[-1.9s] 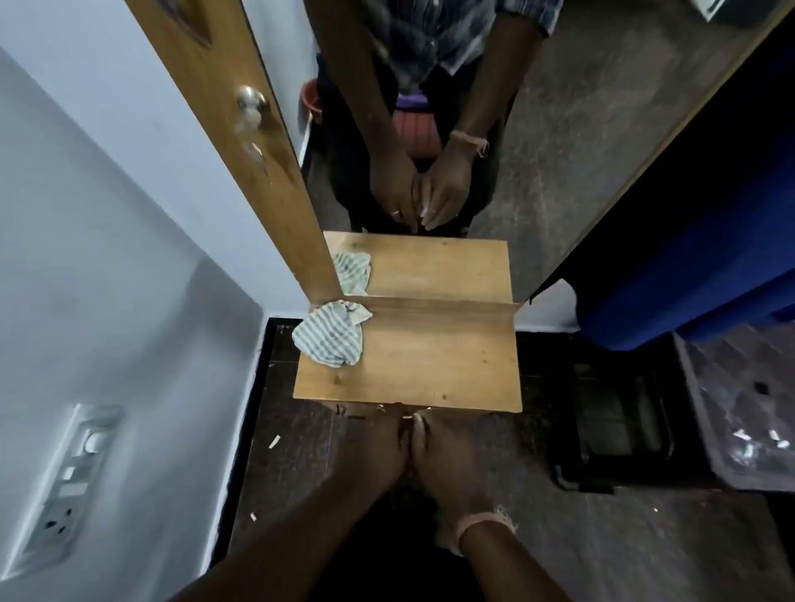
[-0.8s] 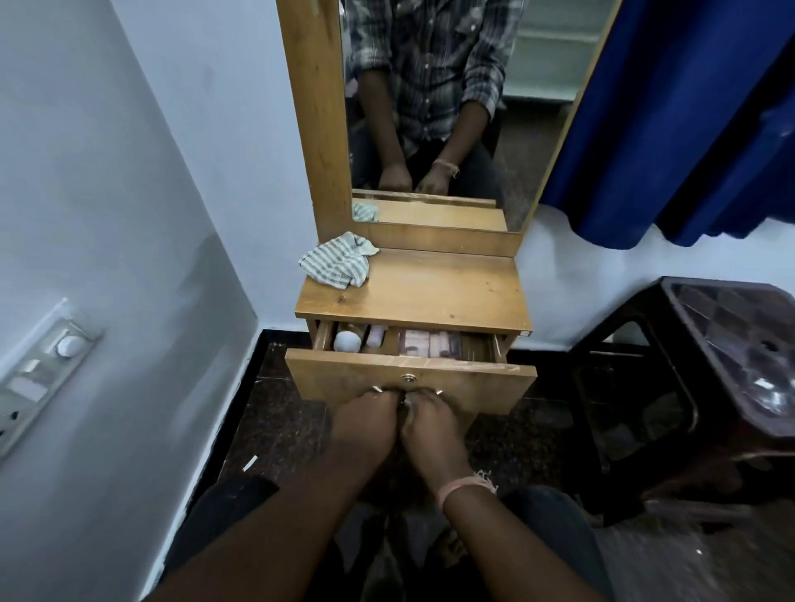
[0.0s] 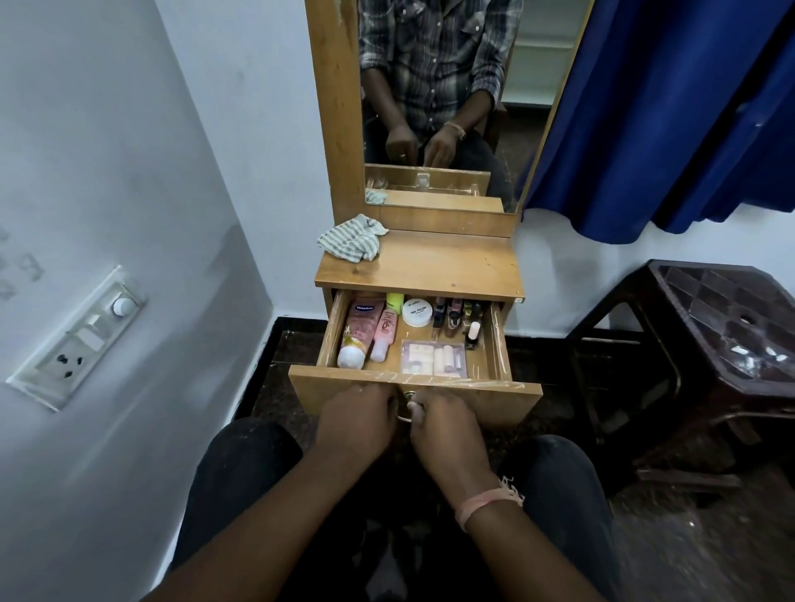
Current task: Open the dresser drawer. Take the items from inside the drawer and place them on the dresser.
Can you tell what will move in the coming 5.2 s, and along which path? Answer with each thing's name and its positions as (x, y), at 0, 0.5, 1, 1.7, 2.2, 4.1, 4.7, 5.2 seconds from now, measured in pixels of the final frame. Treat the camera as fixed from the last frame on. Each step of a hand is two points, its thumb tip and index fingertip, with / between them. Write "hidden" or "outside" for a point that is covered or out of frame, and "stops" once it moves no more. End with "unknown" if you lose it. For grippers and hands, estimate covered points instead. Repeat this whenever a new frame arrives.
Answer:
wooden dresser drawer: (415, 360) (415, 357) (415, 370) (414, 382) (416, 374) stops
clear plastic case: (434, 360) (434, 360) (434, 360) (428, 385) (426, 385) (476, 245) (473, 234) (465, 236)
left hand: (396, 399)/(392, 401) (382, 380)/(377, 367) (383, 400)/(374, 384) (387, 411)/(371, 405) (399, 361)/(379, 378) (363, 221)/(334, 240) (366, 233)/(338, 249) (367, 234)/(338, 245)
right hand: (417, 404)/(417, 418) (438, 394)/(423, 386) (437, 397)/(428, 391) (425, 376)/(453, 371) (405, 388)/(465, 372) (500, 263)/(521, 252) (444, 248)/(492, 242) (446, 243)/(495, 233)

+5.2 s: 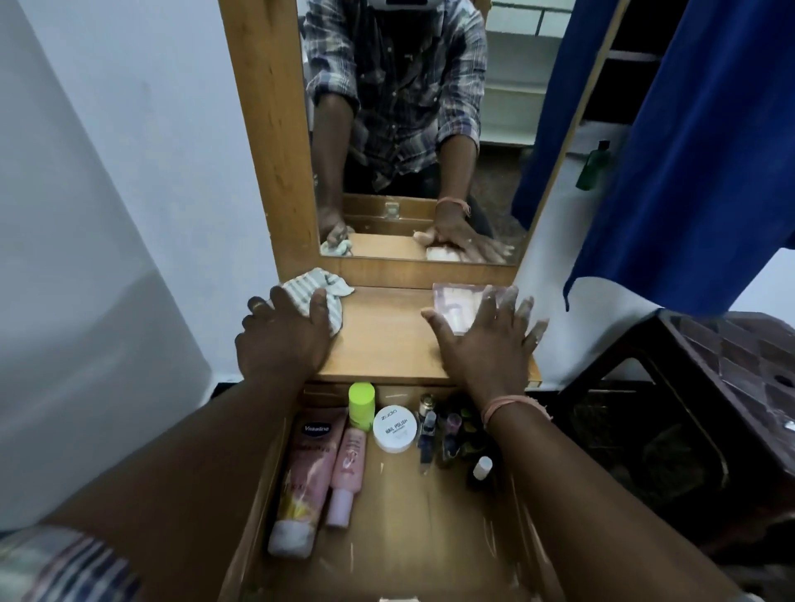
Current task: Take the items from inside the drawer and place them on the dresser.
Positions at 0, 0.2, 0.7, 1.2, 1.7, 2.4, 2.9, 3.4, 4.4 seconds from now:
neon green bottle: (361, 405) (361, 405) (360, 390) (352, 397) (373, 294) (359, 269) (351, 267) stops
round white jar: (395, 428) (395, 428) (395, 428) (395, 428) (395, 428) (395, 428) hidden hidden (392, 295)
right hand: (433, 308)/(493, 289) (444, 309)/(496, 295) (332, 398)/(357, 401) (343, 403)/(356, 393) (372, 289)/(391, 275) (360, 281)/(370, 245) (377, 415)/(368, 419) (350, 442)/(355, 436) (369, 322)/(387, 301)

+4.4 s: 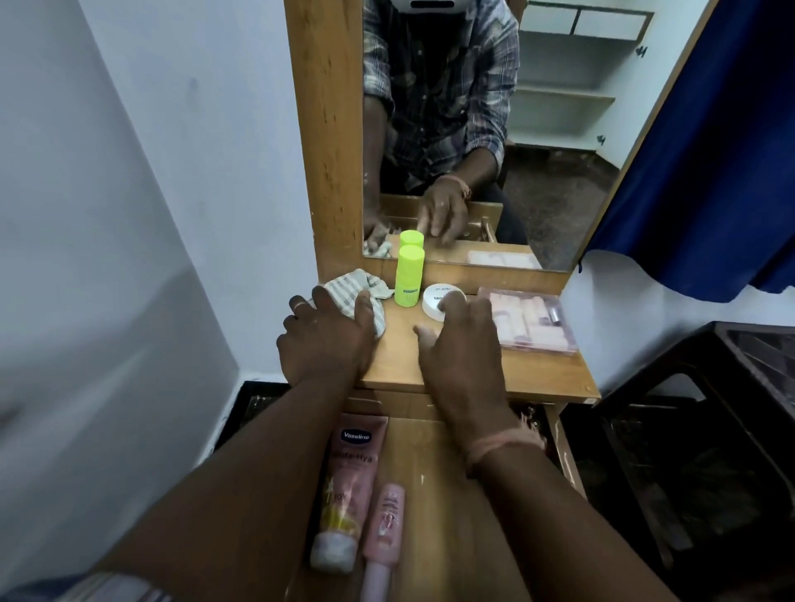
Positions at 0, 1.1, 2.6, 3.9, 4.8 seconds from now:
slim pink tube: (384, 537) (414, 322) (400, 286) stops
pink Vaseline lotion tube: (348, 490) (348, 490) (342, 490) (416, 445) (442, 272)
right hand: (418, 328)/(436, 306) (407, 295)/(418, 289) (326, 484)/(354, 467) (409, 495)/(406, 448) (426, 310)/(453, 273)

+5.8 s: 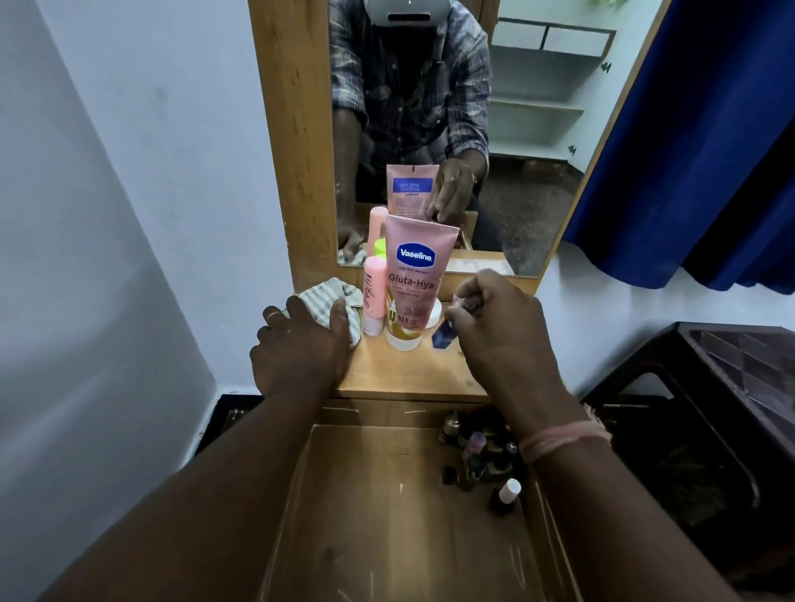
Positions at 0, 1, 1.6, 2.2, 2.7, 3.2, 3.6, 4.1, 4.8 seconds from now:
small clear vial with dark cap: (448, 477) (450, 480) (471, 334) (444, 344) stops
brown bottle with dark cap: (470, 473) (470, 473) (470, 473) (470, 473) (444, 415) (419, 358) (405, 355) stops
pink and red lip balm: (475, 444) (475, 444) (475, 444) (475, 444) hidden hidden hidden hidden (480, 353)
right hand: (454, 311)/(458, 302) (441, 457)/(449, 456) (460, 342)/(458, 320) (463, 381)/(470, 369) (467, 463)/(457, 453) (413, 353)/(419, 340) (397, 342)/(402, 325) (464, 440)/(466, 440) (483, 346)/(487, 315)

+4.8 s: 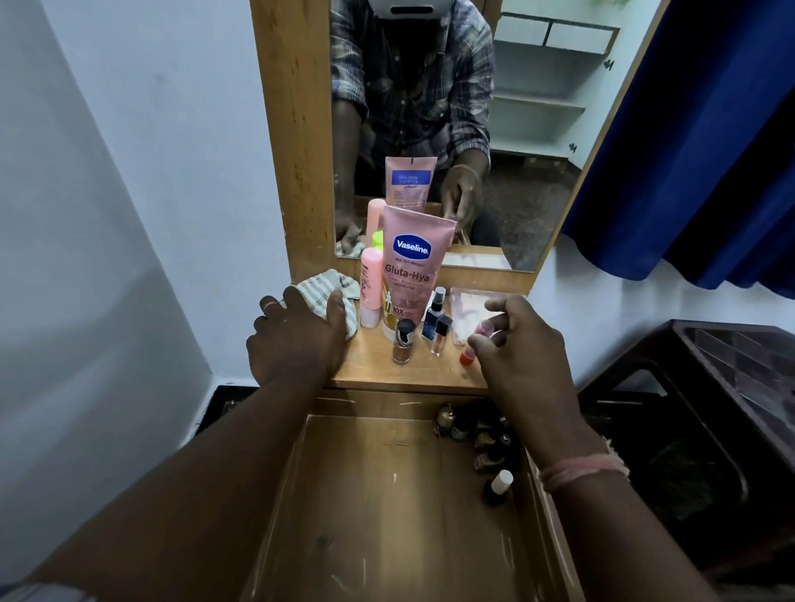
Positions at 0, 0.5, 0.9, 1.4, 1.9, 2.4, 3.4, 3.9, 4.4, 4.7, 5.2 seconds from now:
dark nail polish with gold cap: (443, 420) (443, 420) (443, 420) (442, 401) (441, 380) (440, 357) stops
blue-grey nail polish with black cap: (462, 423) (462, 423) (462, 423) (462, 423) (462, 423) (462, 423) (462, 423) (487, 398) (517, 370) (485, 345) (488, 341)
right hand: (478, 338)/(483, 307) (464, 344)/(473, 319) (456, 352)/(477, 318) (438, 439)/(424, 428) (447, 428)/(437, 420) (446, 363)/(446, 346) (475, 411)/(475, 414) (460, 419)/(451, 417) (525, 336)/(526, 334) (492, 322)/(492, 322) (500, 426)/(509, 436)

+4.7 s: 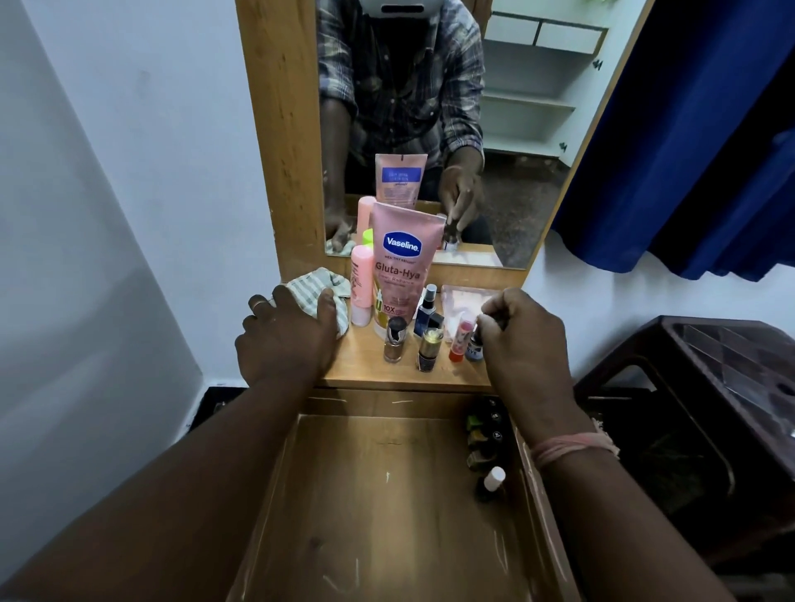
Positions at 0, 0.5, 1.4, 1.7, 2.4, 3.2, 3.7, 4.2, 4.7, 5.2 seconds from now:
dark nail polish with white cap: (489, 483) (489, 483) (504, 341) stops
beige nail polish with black cap: (482, 457) (482, 457) (482, 457) (482, 457) (494, 437) (528, 340) stops
yellow nail polish with black cap: (479, 437) (479, 437) (479, 437) (479, 437) (479, 437) (479, 437) (479, 439) (534, 357) stops
right hand: (484, 320)/(484, 320) (492, 423)/(501, 433) (509, 325)/(510, 317) (511, 329)/(516, 306) (506, 420)/(511, 417) (530, 346)/(539, 339) (490, 423)/(488, 418) (547, 334)/(551, 334) (533, 329)/(554, 319) (475, 419)/(471, 406)

